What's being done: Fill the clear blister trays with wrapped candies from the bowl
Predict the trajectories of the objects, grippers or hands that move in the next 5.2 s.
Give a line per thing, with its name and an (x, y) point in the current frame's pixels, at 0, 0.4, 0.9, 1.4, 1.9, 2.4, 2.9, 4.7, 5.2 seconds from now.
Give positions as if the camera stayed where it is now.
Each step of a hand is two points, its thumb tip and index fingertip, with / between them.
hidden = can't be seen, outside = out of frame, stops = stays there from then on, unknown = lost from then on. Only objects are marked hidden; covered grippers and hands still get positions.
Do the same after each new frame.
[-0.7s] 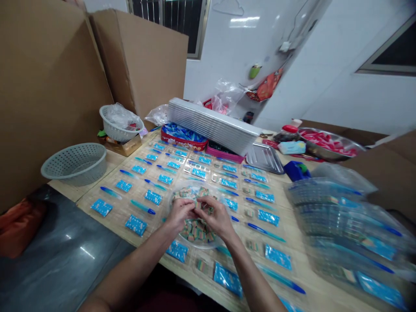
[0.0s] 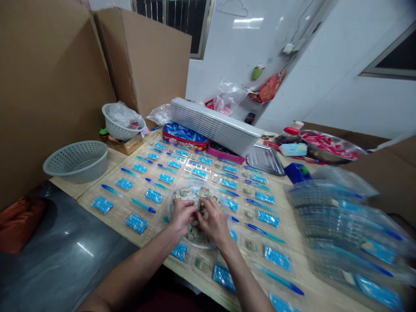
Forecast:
stack of tan and green wrapped candies: (198, 208) (198, 211) (198, 211) (199, 209) (202, 211) (198, 211) (201, 213) (144, 150) (144, 149)
left hand: (202, 207)/(199, 206) (196, 210)/(198, 202) (201, 211)/(198, 204) (203, 213)/(201, 199) (201, 216)/(199, 198) (200, 216)/(198, 200) (196, 217)/(197, 198) unknown
right hand: (199, 210)/(195, 201) (200, 216)/(193, 209) (200, 214)/(194, 209) (198, 216)/(197, 204) (205, 215)/(205, 212) (199, 215)/(194, 208) (203, 217)/(201, 209) (144, 151)/(145, 151) (144, 151)/(145, 151)

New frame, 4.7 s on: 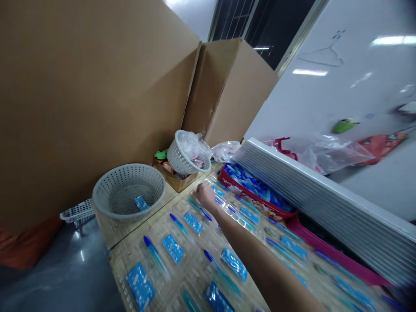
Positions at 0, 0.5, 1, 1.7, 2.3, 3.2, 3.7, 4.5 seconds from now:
right hand: (198, 193)/(197, 192) (198, 192)/(197, 192) (227, 208)/(219, 206) outside outside outside outside outside

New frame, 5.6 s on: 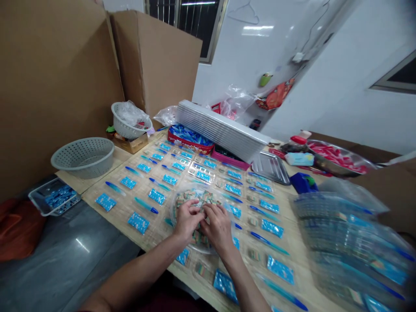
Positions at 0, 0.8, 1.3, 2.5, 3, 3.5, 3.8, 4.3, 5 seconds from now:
stack of tan and green wrapped candies: (202, 211) (198, 214) (201, 212) (169, 157) (169, 159) (171, 158) hidden hidden hidden
left hand: (209, 212)/(200, 201) (204, 223)/(200, 202) (201, 218)/(200, 197) unknown
right hand: (204, 214)/(199, 208) (197, 225)/(193, 216) (204, 218)/(203, 213) (168, 159)/(170, 159) (171, 160)/(169, 162) (171, 159)/(169, 162) (189, 167)/(187, 170) (210, 210)/(205, 204) (198, 221)/(199, 217)

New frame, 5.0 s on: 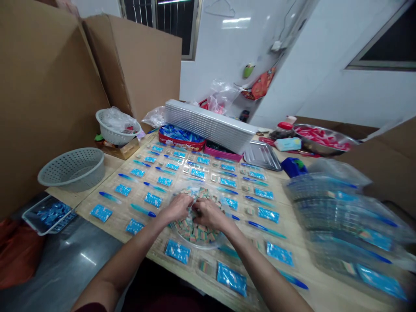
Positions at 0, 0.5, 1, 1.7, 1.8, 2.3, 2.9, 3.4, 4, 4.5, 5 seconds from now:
left hand: (185, 208)/(190, 209) (188, 205)/(192, 204) (197, 205)/(193, 205) (193, 201)/(187, 198) (193, 201)/(187, 198) (196, 207)/(192, 203) (198, 210)/(194, 205) (199, 213)/(197, 208) (199, 206)/(196, 206) (200, 210)/(196, 202) (196, 216)/(195, 199)
right hand: (196, 219)/(196, 215) (200, 211)/(196, 213) (195, 207)/(198, 207) (196, 216)/(194, 215) (196, 216)/(195, 215) (198, 210)/(200, 210) (202, 214)/(196, 208) (205, 213)/(198, 212) (203, 209)/(202, 211) (199, 213)/(194, 207) (201, 219)/(189, 211)

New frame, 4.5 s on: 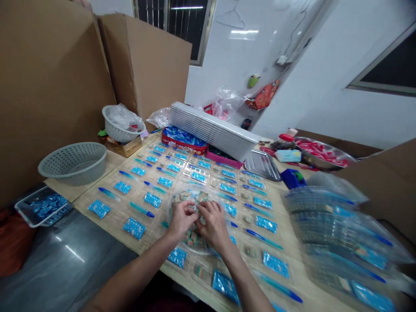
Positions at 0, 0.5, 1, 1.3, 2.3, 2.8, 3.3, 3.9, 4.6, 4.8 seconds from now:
stack of tan and green wrapped candies: (197, 211) (195, 213) (195, 213) (198, 211) (166, 175) (154, 174) (156, 171) hidden hidden hidden
left hand: (201, 214)/(197, 205) (196, 219)/(196, 202) (196, 219)/(194, 205) (199, 213)/(193, 200) (198, 230)/(199, 226) unknown
right hand: (199, 216)/(195, 210) (201, 223)/(190, 213) (197, 220)/(193, 218) (200, 215)/(201, 209) (165, 175)/(168, 175) (155, 176)/(153, 176) (157, 173)/(155, 176) (204, 225)/(195, 221) (204, 222)/(204, 221) (200, 219)/(204, 217)

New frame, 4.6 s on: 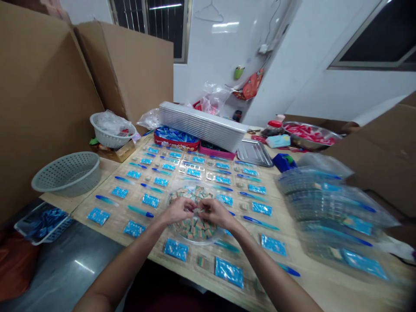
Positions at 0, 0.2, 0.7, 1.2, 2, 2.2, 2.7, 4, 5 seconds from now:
stack of tan and green wrapped candies: (197, 209) (195, 207) (193, 205) (191, 206) (183, 203) (191, 205) stops
left hand: (192, 215)/(197, 210) (196, 207)/(194, 207) (194, 204)/(194, 207) (193, 204)/(189, 202) (188, 200)/(185, 197) (191, 207)/(191, 203) (190, 208)/(193, 203) (187, 210)/(192, 208) (192, 212)/(193, 199)
right hand: (201, 215)/(200, 214) (197, 213)/(200, 211) (192, 206)/(195, 205) (191, 205)/(196, 205) (193, 219)/(190, 220) (196, 210)/(195, 212) (196, 210)/(193, 205) (198, 209)/(194, 205) (196, 217)/(186, 211)

